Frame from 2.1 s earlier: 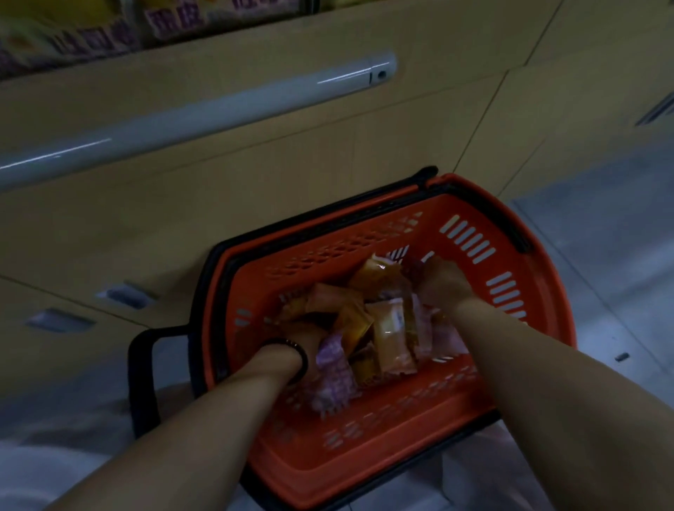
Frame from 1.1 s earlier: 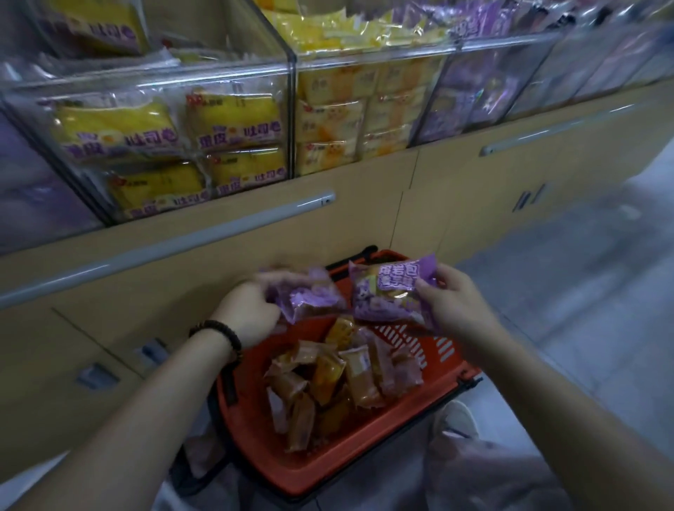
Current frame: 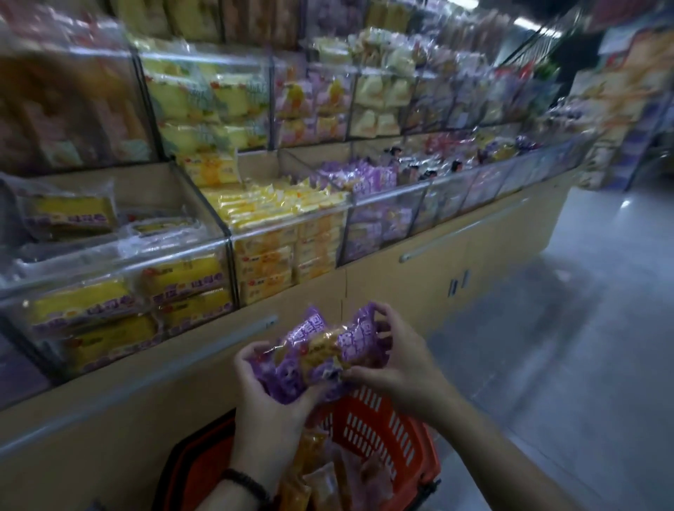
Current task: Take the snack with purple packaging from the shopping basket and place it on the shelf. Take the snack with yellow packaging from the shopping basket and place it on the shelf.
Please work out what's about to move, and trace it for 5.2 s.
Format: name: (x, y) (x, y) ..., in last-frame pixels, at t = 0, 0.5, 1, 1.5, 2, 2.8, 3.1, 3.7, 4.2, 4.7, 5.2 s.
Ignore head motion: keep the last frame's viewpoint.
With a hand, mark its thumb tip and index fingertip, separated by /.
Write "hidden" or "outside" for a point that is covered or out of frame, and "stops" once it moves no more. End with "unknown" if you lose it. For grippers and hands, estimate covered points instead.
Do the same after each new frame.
purple snack packet: (284, 361) (329, 183) (311, 138) (312, 154) (301, 132) (303, 150) (317, 139) (312, 148) stops
purple snack packet: (342, 348) (370, 171) (390, 150) (384, 172) (386, 170) (386, 170) (386, 170) (386, 170) hidden hidden hidden
yellow snack packet: (324, 488) (324, 488) (324, 488) (324, 488) (324, 488) (324, 488) (324, 488) (324, 488) (324, 488) (324, 488) outside
left hand: (331, 390)/(281, 347) (377, 213)/(332, 152) (308, 150)/(303, 110) (308, 162)/(300, 127) (311, 141)/(301, 106) (288, 123)/(279, 119) (288, 144)/(286, 135) (328, 224)/(328, 211) (268, 451)/(267, 450) (254, 481)/(245, 479) (240, 470)/(234, 472)
right hand: (342, 371)/(362, 303) (379, 216)/(369, 171) (395, 157)/(384, 135) (404, 171)/(383, 171) (314, 127)/(300, 117) (311, 143)/(304, 139) (331, 131)/(317, 117) (318, 209)/(314, 211) (319, 430)/(328, 437) (297, 485)/(308, 460) (298, 489)/(308, 483)

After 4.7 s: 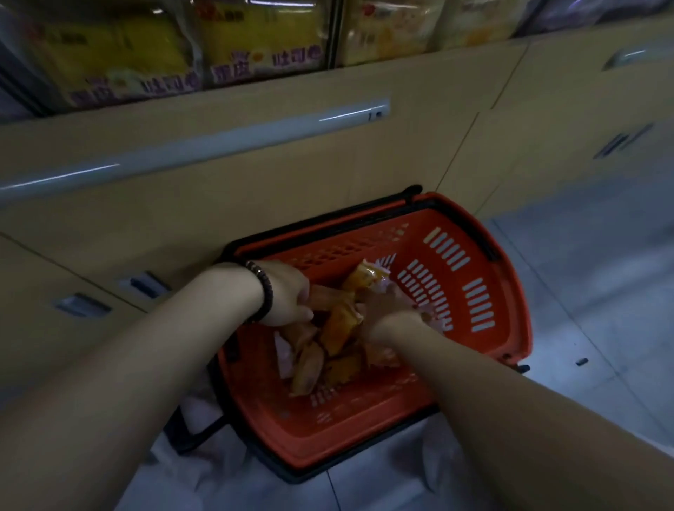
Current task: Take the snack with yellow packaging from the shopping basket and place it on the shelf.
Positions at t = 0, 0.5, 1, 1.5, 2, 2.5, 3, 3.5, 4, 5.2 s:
yellow snack packet: (339, 329) (339, 329) (338, 288) (371, 258) (351, 199) (374, 184) hidden hidden outside outside
yellow snack packet: (380, 351) (370, 347) (347, 324) (426, 319) (475, 203) (465, 187) hidden hidden outside hidden
left hand: (318, 312)/(305, 303) (305, 298)/(294, 294) (319, 290)/(313, 251) (345, 263)/(349, 259) (335, 206)/(330, 188) (377, 180)/(357, 187) unknown
right hand: (353, 317)/(365, 296) (350, 316)/(358, 312) (347, 287)/(347, 268) (417, 245)/(434, 260) (464, 209)/(488, 157) (448, 191)/(467, 164) unknown

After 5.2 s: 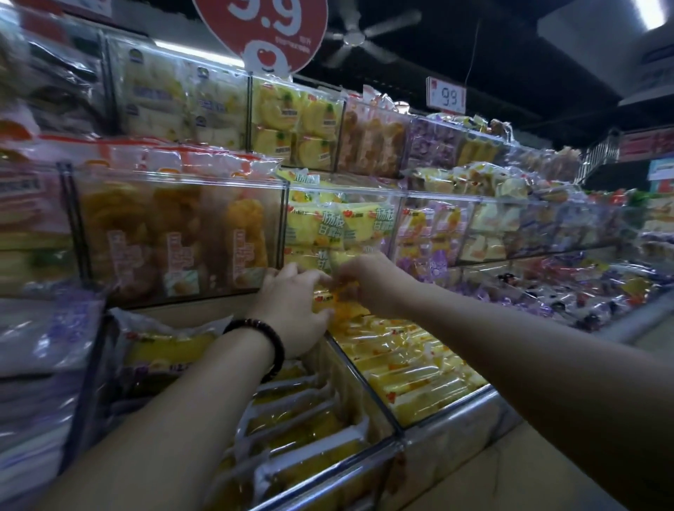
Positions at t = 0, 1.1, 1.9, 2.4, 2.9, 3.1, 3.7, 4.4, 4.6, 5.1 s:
yellow snack packet: (329, 295) (344, 308) stops
left hand: (334, 304)/(330, 278) outside outside outside outside outside outside outside outside outside
right hand: (342, 296)/(328, 285) outside outside outside outside outside outside outside outside outside

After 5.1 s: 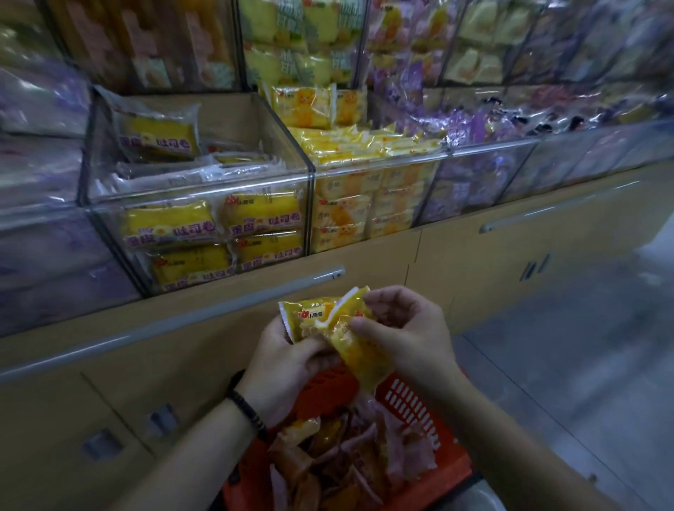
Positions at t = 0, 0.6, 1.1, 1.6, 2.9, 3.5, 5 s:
yellow snack packet: (314, 318) (323, 213) (304, 91) (273, 59) (309, 101) (315, 110) hidden
yellow snack packet: (358, 339) (391, 233) (388, 75) (357, 86) hidden hidden hidden
left hand: (335, 334)/(334, 317) (352, 230)/(323, 193) (302, 59)/(295, 54) (266, 47)/(249, 40) (290, 86)/(291, 43) (299, 110)/(296, 78) (294, 370)/(291, 373)
right hand: (353, 326)/(364, 303) (385, 267)/(381, 207) (403, 95)/(393, 69) (375, 84)/(362, 70) (327, 91)/(334, 75) (329, 95)/(345, 75) (278, 448)/(294, 441)

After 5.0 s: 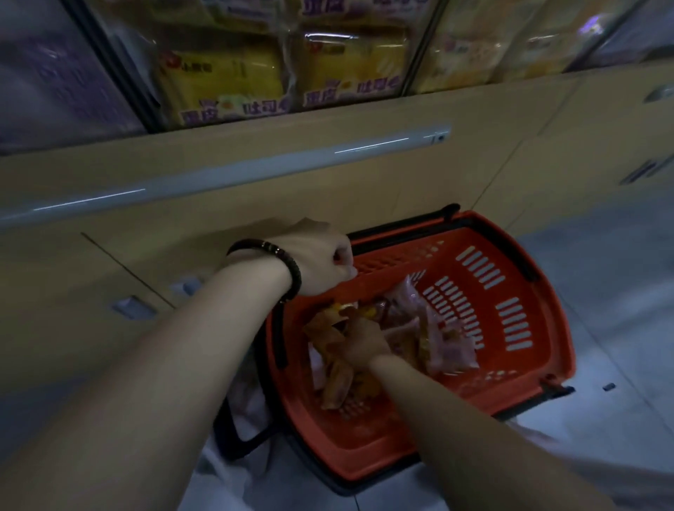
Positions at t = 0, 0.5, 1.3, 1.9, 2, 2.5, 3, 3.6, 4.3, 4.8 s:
yellow snack packet: (326, 342) (332, 337) (340, 329) (432, 290) (440, 282) (423, 212) (423, 209) (435, 208) (394, 193) (472, 82)
yellow snack packet: (329, 317) (336, 310) (348, 299) (455, 252) (466, 240) (542, 206) (519, 199) (540, 202) (469, 261) (552, 224)
left hand: (361, 264)/(353, 266) (355, 266)/(347, 262) (327, 291)/(319, 265) (418, 299)/(422, 263) (427, 284)/(429, 259) (418, 205)/(414, 224) (440, 231)/(411, 216) (471, 246)/(457, 218) (444, 221)/(421, 207) (510, 124)/(468, 116)
right hand: (321, 334)/(335, 327) (307, 322)/(324, 312) (352, 305)/(351, 293) (447, 281)/(455, 262) (459, 268)/(462, 251) (553, 192)/(538, 210) (515, 230)/(563, 219) (489, 217)/(485, 214) (476, 278)/(489, 258) (580, 207)/(540, 172)

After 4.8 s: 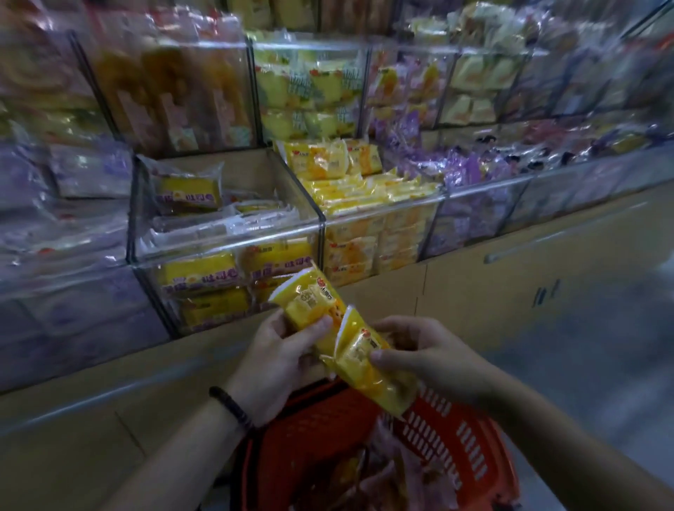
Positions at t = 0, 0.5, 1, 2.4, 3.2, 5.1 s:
yellow snack packet: (314, 308) (331, 157) (336, 150) (330, 158) hidden hidden
yellow snack packet: (371, 361) (412, 201) (406, 126) (367, 157) hidden hidden
left hand: (329, 323)/(327, 314) (331, 166)/(327, 138) (326, 152)/(323, 136) (326, 162)/(330, 129) (330, 440)/(328, 440) (291, 443)/(292, 427)
right hand: (373, 352)/(364, 336) (413, 196)/(410, 189) (404, 122)/(404, 112) (384, 155)/(386, 150) (348, 409)/(356, 417) (303, 494)/(298, 479)

